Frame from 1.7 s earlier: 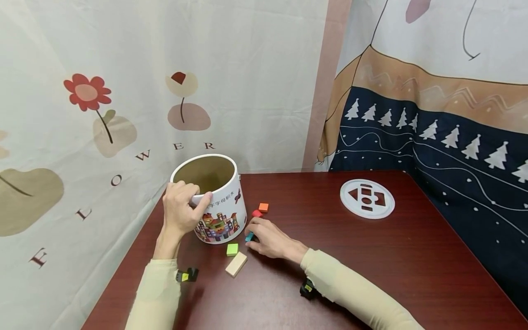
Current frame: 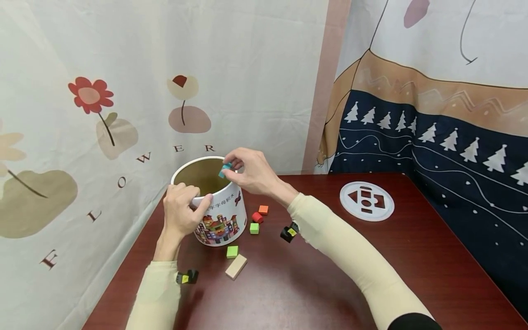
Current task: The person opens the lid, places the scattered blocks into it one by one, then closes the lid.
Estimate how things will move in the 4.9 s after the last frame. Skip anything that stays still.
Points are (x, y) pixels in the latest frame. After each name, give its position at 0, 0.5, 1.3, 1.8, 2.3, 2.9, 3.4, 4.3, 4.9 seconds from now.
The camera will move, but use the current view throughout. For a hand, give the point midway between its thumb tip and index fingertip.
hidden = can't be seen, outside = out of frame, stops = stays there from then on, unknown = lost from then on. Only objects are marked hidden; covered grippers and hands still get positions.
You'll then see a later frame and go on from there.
blue block: (225, 171) (212, 168) hidden hidden hidden hidden hidden hidden hidden
green cube block: (254, 228) (254, 228) (254, 228) (254, 228) (254, 228) (254, 228) (254, 228) (255, 229) (259, 214)
right hand: (216, 169) (202, 166) (199, 167) (195, 164) (208, 181) (244, 210) (245, 228) (246, 232) (250, 217)

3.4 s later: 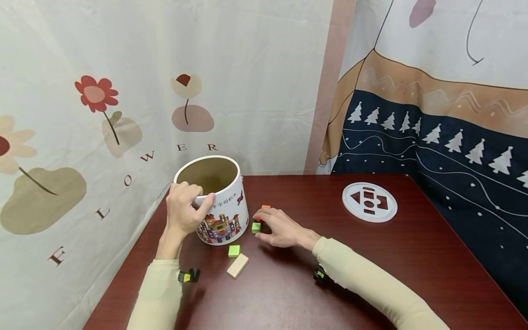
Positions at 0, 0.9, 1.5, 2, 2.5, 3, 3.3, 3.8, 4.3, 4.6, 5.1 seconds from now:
green cube block: (257, 227) (257, 229) (261, 214) (259, 195) (232, 169) (218, 166) (216, 168) hidden hidden hidden hidden
right hand: (247, 228) (248, 231) (252, 216) (250, 195) (222, 168) (208, 165) (207, 167) (202, 164) (203, 163) (215, 169) (240, 191)

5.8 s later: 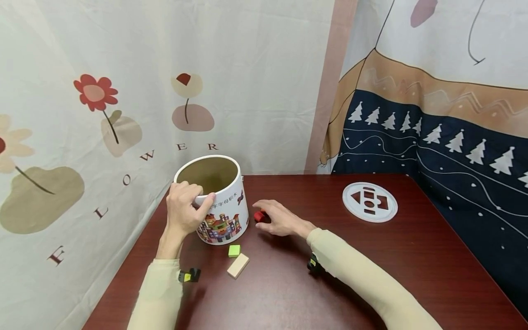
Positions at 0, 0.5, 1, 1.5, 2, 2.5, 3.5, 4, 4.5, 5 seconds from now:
red cylinder block: (259, 216) (258, 217) (260, 218) (266, 212) (271, 194) (253, 178) (221, 167) hidden hidden hidden
right hand: (248, 216) (251, 219) (251, 219) (257, 214) (262, 196) (244, 179) (210, 167) (205, 163) (209, 161) (250, 173)

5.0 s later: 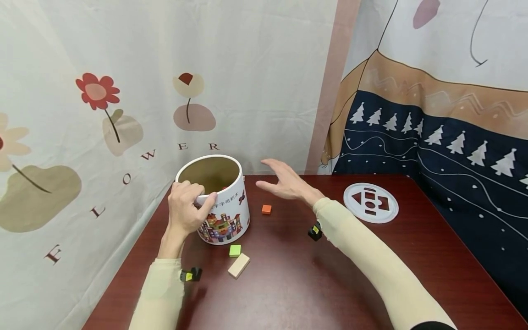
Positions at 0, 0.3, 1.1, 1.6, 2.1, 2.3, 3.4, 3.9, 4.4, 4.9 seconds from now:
orange square block: (266, 209) (266, 209) (266, 209) (267, 209) (269, 204) (267, 202) (226, 167) hidden hidden hidden
right hand: (251, 173) (256, 191) (258, 211) (260, 209) (262, 207) (260, 205) (218, 169) (207, 168) (205, 164) (214, 174)

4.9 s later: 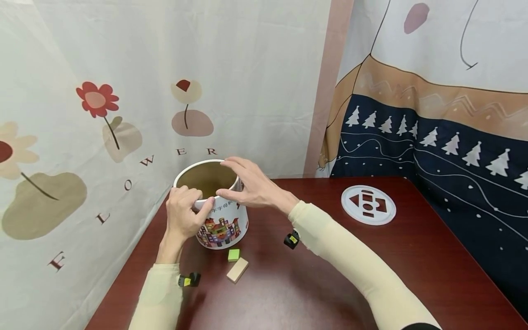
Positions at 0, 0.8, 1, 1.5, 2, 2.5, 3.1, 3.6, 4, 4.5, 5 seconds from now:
plain wooden rectangular block: (238, 270) (238, 270) (238, 270) (238, 270) (237, 271) (246, 251) (249, 202) (225, 172) (218, 177) hidden hidden
right hand: (213, 178) (232, 235) (232, 259) (227, 274) (230, 274) (238, 255) (239, 204) (217, 172) (206, 171) (202, 168) (207, 176)

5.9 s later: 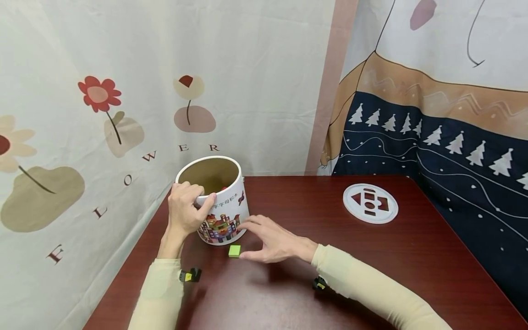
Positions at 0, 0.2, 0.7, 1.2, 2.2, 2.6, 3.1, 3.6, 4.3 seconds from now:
flat green square block: (234, 251) (234, 251) (234, 251) (236, 252) (251, 205) (231, 175) (210, 167) hidden hidden
right hand: (232, 242) (229, 248) (225, 259) (228, 257) (240, 208) (221, 177) (200, 167) stops

